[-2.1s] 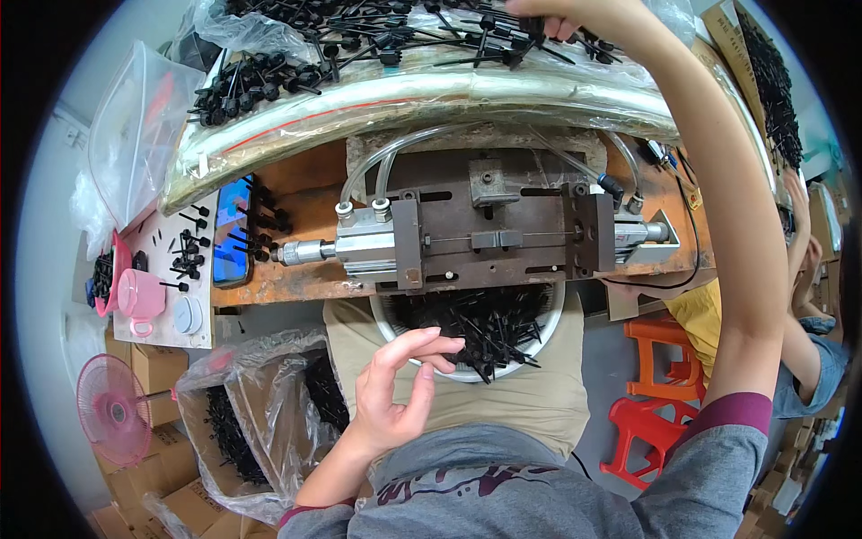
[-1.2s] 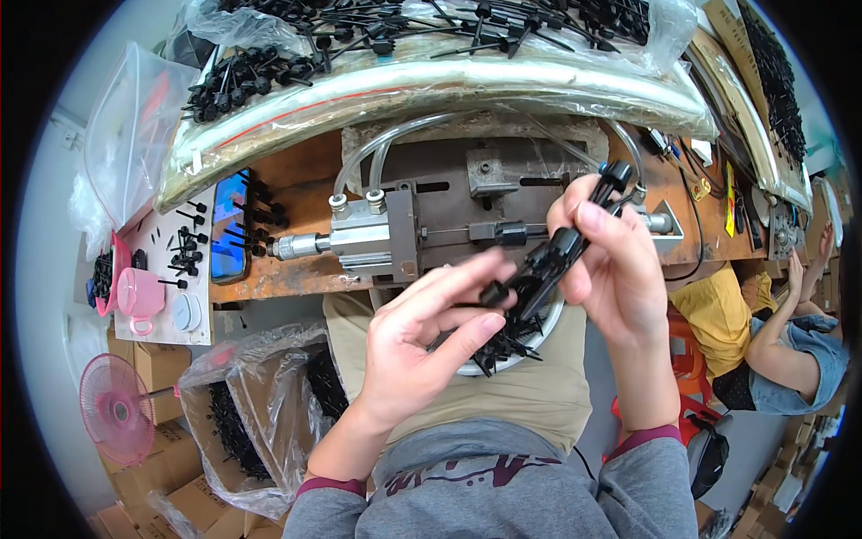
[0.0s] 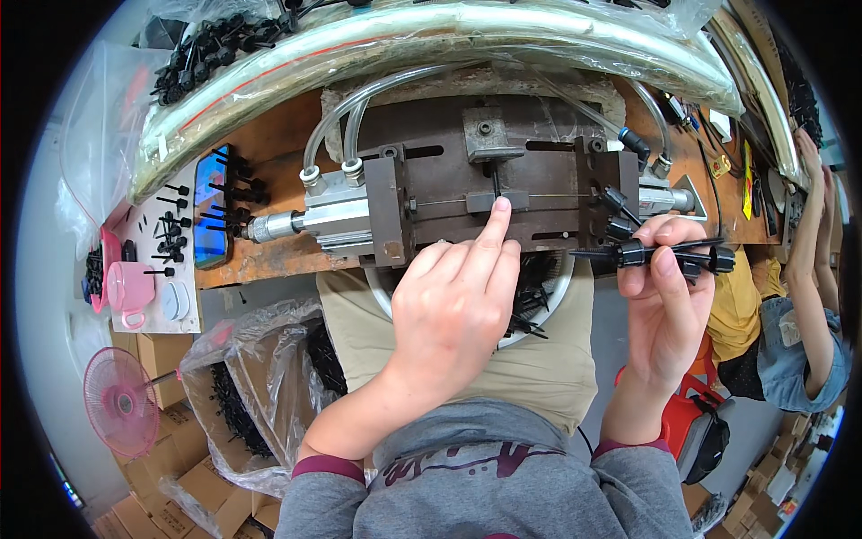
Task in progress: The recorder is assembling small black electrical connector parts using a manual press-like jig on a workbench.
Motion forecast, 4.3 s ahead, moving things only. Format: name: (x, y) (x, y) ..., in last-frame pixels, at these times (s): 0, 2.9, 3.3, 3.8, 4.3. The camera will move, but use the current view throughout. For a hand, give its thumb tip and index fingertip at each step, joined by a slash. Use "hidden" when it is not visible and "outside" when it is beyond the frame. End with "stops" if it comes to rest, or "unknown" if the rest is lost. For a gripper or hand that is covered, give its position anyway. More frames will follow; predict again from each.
bunch of black connector parts: (660, 251) (642, 271) (634, 295) (624, 289) (644, 276)
black stemmed connector part: hidden (492, 202) (496, 189) (499, 218) hidden
left hand: (502, 275)/(503, 250) (511, 305)/(510, 274) (505, 276)/(502, 253) (531, 335)/(532, 290) (505, 302)/(505, 271)
right hand: (661, 256)/(659, 228) (608, 270)/(618, 257) (586, 289)/(614, 282) (563, 294)/(581, 298) (603, 292)/(622, 284)

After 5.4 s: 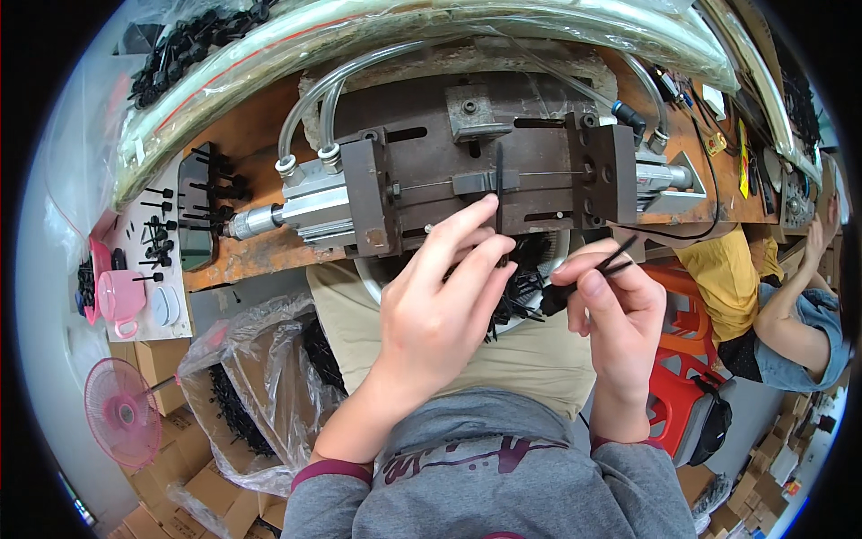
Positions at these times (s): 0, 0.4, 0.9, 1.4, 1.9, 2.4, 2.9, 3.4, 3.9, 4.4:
bunch of black connector parts: (582, 280) (560, 294) (560, 280) (584, 263) (584, 294) hidden hidden hidden hidden hidden
black stemmed connector part: (498, 189) (434, 310) (471, 393) (527, 308) (512, 303) (503, 418) (531, 309) (527, 299) (535, 316) (540, 329)
black stemmed connector part: hidden hidden (523, 234) (484, 168) (483, 167) hidden hidden hidden hidden hidden
black stemmed connector part: hidden hidden hidden hidden hidden (560, 271) (483, 165) (485, 165) hidden hidden
left hand: (501, 269)/(497, 244) (510, 352)/(489, 279) (501, 317)/(516, 287) (492, 262)/(493, 234) (495, 263)/(492, 236) (524, 346)/(537, 322) (495, 261)/(490, 236) (504, 261)/(495, 236) (519, 335)/(517, 318) (525, 355)/(533, 380)
right hand: (579, 274)/(559, 270) (553, 285)/(537, 270) (555, 272)/(540, 243) (594, 266)/(593, 234) (573, 281)/(591, 274) (560, 270)/(562, 260) (574, 258)/(563, 249) (580, 307)/(577, 276) (572, 284)/(567, 273) (572, 291)/(542, 274)

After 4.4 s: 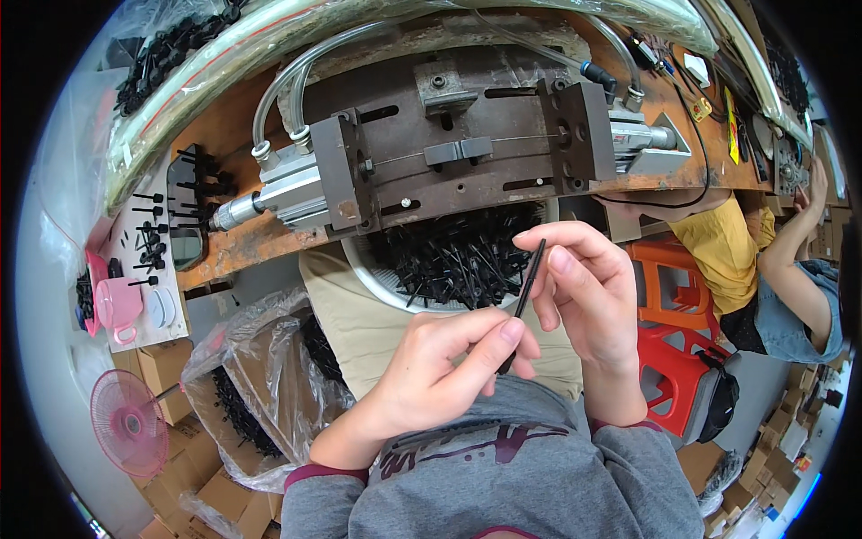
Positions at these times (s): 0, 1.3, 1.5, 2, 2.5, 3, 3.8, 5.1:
bunch of black connector parts: hidden hidden hidden outside outside outside (422, 84) (307, 314)
right hand: (554, 254)/(523, 238) (546, 274)/(525, 267) (544, 267)/(525, 260) (517, 291)/(501, 284) (510, 300)/(495, 289) (502, 310)/(489, 301) (525, 277)/(527, 235) (472, 225)/(463, 196)

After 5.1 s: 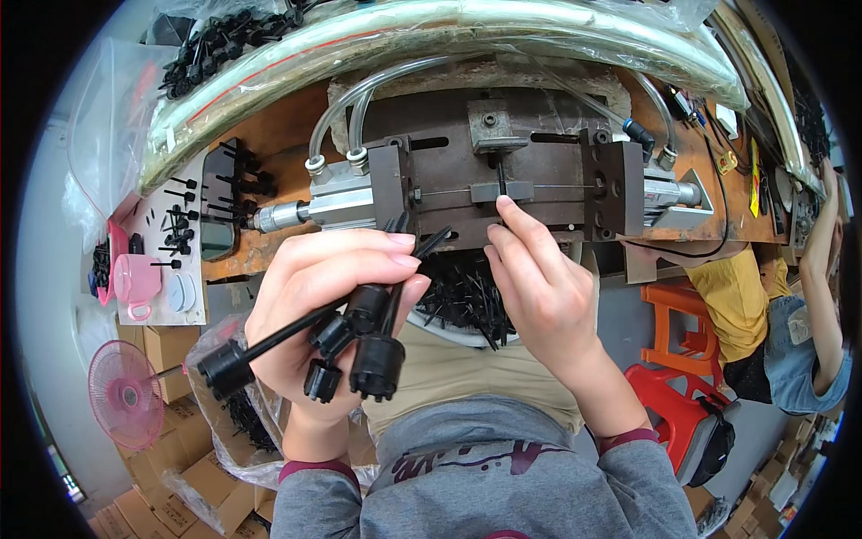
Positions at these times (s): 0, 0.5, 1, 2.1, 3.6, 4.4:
bunch of black connector parts: (353, 330) (387, 335) (486, 331) (428, 330) (402, 296) (411, 304)
black stemmed connector part: (501, 181) (504, 179) (508, 220) hidden hidden hidden
left hand: (424, 279)/(401, 253) (424, 272)/(410, 255) (464, 302)/(481, 264) (434, 282)/(441, 240) (401, 269)/(404, 228) (413, 275)/(418, 234)
right hand: (505, 260)/(501, 232) (506, 260)/(501, 232) (509, 376)/(517, 321) (507, 270)/(507, 246) (518, 275)/(516, 250) (521, 274)/(514, 248)

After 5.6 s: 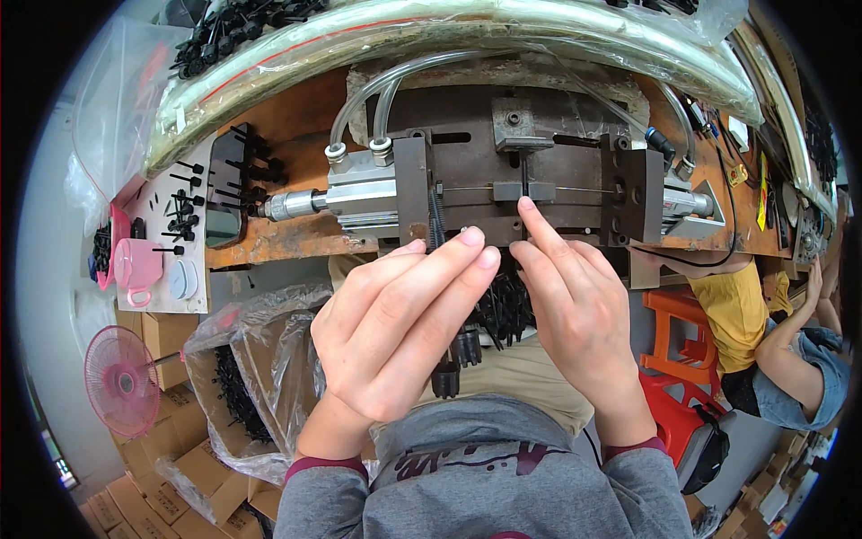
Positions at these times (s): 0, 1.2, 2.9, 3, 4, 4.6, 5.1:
bunch of black connector parts: (455, 344) (455, 363) hidden hidden hidden hidden hidden
left hand: (464, 299)/(478, 253) (470, 296)/(498, 252) (521, 273)/(525, 245) (521, 271)/(526, 243) (389, 260)/(375, 248) (390, 272)/(366, 240) (391, 281)/(377, 249)
right hand: (532, 282)/(527, 250) (527, 314)/(541, 285) (509, 357)/(507, 344) (508, 356)/(506, 342) (509, 324)/(494, 279) (459, 292)/(471, 234) (480, 303)/(498, 243)

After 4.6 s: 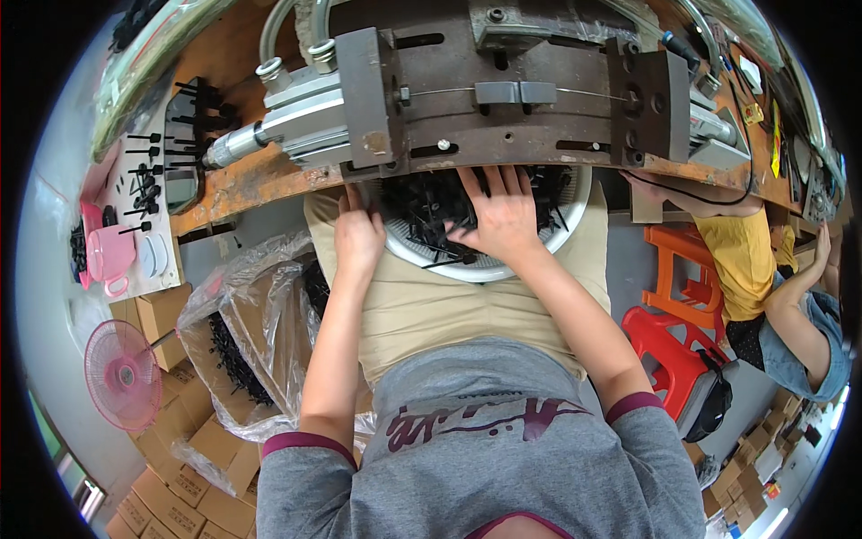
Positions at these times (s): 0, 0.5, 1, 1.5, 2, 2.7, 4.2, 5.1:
bunch of black connector parts: hidden hidden hidden hidden hidden hidden (591, 59) (642, 208)
black stemmed connector part: hidden hidden hidden hidden hidden hidden (534, 111) (515, 85)
left hand: (373, 210)/(345, 178) (374, 219)/(356, 186) (389, 263)/(386, 224) (400, 290)/(404, 251) (410, 286)/(410, 254) (417, 357)/(411, 263) (520, 176)/(501, 73) (517, 194)/(526, 158)
right hand: (449, 225)/(458, 161) (473, 236)/(489, 169) outside unknown

